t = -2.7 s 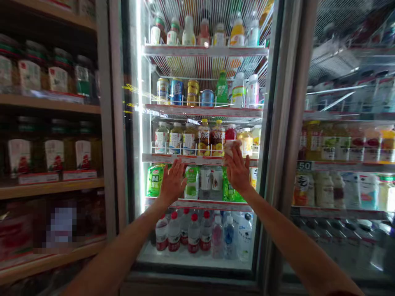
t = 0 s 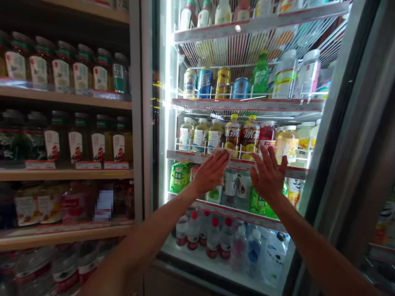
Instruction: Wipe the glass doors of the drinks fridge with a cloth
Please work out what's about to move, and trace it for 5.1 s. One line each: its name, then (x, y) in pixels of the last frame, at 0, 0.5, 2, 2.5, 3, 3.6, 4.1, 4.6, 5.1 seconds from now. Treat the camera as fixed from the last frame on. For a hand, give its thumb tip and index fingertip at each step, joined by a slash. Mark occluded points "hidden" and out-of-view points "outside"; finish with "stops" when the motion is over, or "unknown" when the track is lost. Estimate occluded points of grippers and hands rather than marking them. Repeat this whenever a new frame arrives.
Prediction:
small pale cleaning cloth: (220, 155) (215, 158) (173, 136) (196, 133) (228, 150) (227, 143) (182, 132) (163, 145) (192, 140)
left hand: (215, 168)/(222, 153) (209, 171)/(215, 158) (192, 149)/(184, 134) (207, 151)/(206, 134) (224, 165)/(235, 153) (224, 159)/(235, 147) (192, 150)/(192, 134) (180, 158)/(172, 143) (200, 158)/(201, 144)
right hand: (252, 168)/(252, 153) (252, 168)/(252, 154) (255, 170)/(253, 156) (256, 170)/(254, 156) (258, 171)/(256, 156) (262, 171)/(264, 155) (260, 171)/(262, 155) stops

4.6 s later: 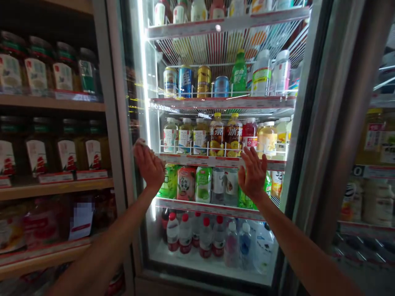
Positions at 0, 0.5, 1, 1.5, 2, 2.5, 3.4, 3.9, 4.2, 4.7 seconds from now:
small pale cleaning cloth: (143, 149) (174, 141) (226, 173) (214, 156) (204, 147) (217, 151) (271, 181) (278, 211) (284, 193) (271, 207)
left hand: (163, 160)/(153, 146) (184, 160)/(183, 144) (215, 184)/(230, 177) (216, 175)/(225, 162) (190, 171)/(181, 156) (192, 172)/(183, 156) (193, 178)/(186, 163) (208, 212)/(205, 196) (212, 225)/(212, 208) (211, 238)/(213, 219)
right hand: (243, 167)/(241, 152) (243, 167)/(241, 152) (244, 168)/(243, 151) (239, 168)/(241, 151) (202, 167)/(200, 153) (219, 170)/(214, 156) (262, 197)/(263, 183) (272, 226)/(267, 212) (274, 217)/(271, 202) (269, 231)/(263, 217)

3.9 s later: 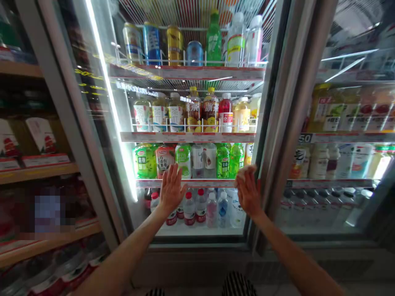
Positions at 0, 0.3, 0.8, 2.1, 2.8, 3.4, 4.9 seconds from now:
small pale cleaning cloth: (246, 174) (251, 159) (241, 173) (193, 179) (163, 176) (139, 185) (174, 150)
left hand: (186, 183)/(182, 168) (190, 194)/(189, 179) (190, 205)/(191, 189) (169, 209)/(169, 193) (150, 211)/(151, 194) (133, 205)/(130, 188) (156, 168)/(150, 150)
right hand: (241, 187)/(237, 176) (242, 180)/(241, 168) (238, 191)/(234, 181) (197, 197)/(188, 189) (172, 198)/(161, 191) (149, 196)/(136, 191) (182, 166)/(171, 156)

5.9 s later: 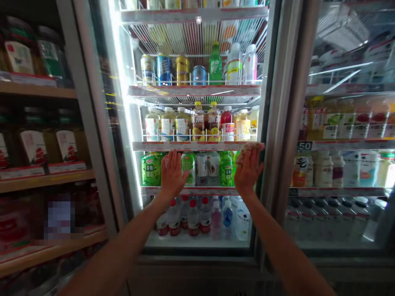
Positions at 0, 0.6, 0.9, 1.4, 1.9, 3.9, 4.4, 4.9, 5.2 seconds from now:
small pale cleaning cloth: (250, 152) (228, 158) (246, 143) (231, 146) (218, 145) (137, 128) (144, 128) (189, 135) (155, 123)
left hand: (187, 170)/(180, 153) (189, 170)/(180, 153) (188, 169)/(180, 153) (187, 169)/(179, 153) (201, 163)/(203, 147) (158, 138)/(149, 122) (159, 137)/(149, 121) (191, 150)/(194, 135) (172, 135)/(164, 119)
right hand: (236, 165)/(243, 152) (225, 173)/(223, 159) (234, 156)/(244, 140) (226, 159)/(229, 143) (213, 158)/(217, 141) (221, 147)/(222, 133) stops

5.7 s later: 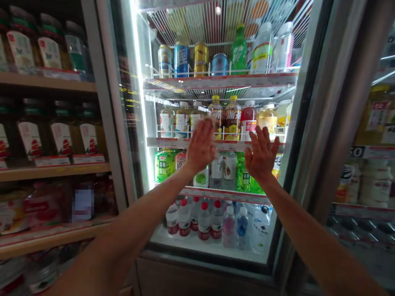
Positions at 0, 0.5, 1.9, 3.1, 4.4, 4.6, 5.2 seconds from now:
small pale cleaning cloth: (206, 128) (217, 151) (159, 134) (170, 132) (296, 134) (242, 130) (235, 146)
left hand: (211, 146)/(214, 127) (210, 163)/(221, 149) (178, 146)/(171, 129) (187, 145)/(178, 131) (196, 153)/(187, 136) stops
right hand: (246, 148)/(249, 130) (246, 149)/(248, 133) (247, 149)/(246, 135) (248, 149)/(246, 134) (273, 142)/(282, 126) (233, 150)/(233, 135) (233, 163)/(230, 149)

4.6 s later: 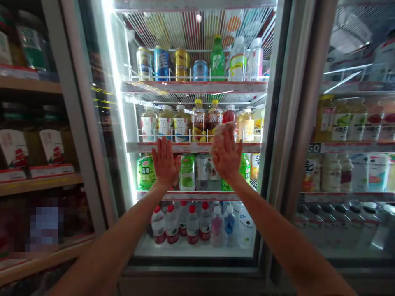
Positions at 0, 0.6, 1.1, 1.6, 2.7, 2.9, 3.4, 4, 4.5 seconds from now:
small pale cleaning cloth: (223, 133) (217, 148) (251, 148) (260, 151) (224, 164) (259, 156) (235, 173) (252, 175) (262, 186)
left hand: (181, 157)/(170, 140) (181, 157)/(171, 141) (181, 157)/(170, 142) (182, 170)/(174, 155) (184, 172)/(175, 156) (184, 172)/(175, 156) (184, 171)/(175, 155) (187, 186)/(180, 170) (186, 186)/(180, 171)
right hand: (216, 152)/(215, 138) (217, 164)/(213, 151) (237, 163)/(240, 149) (242, 164)/(250, 151) (223, 179)/(220, 166) (243, 171)/(250, 157) (231, 187)/(232, 173) (238, 190)/(240, 177) (244, 199)/(250, 187)

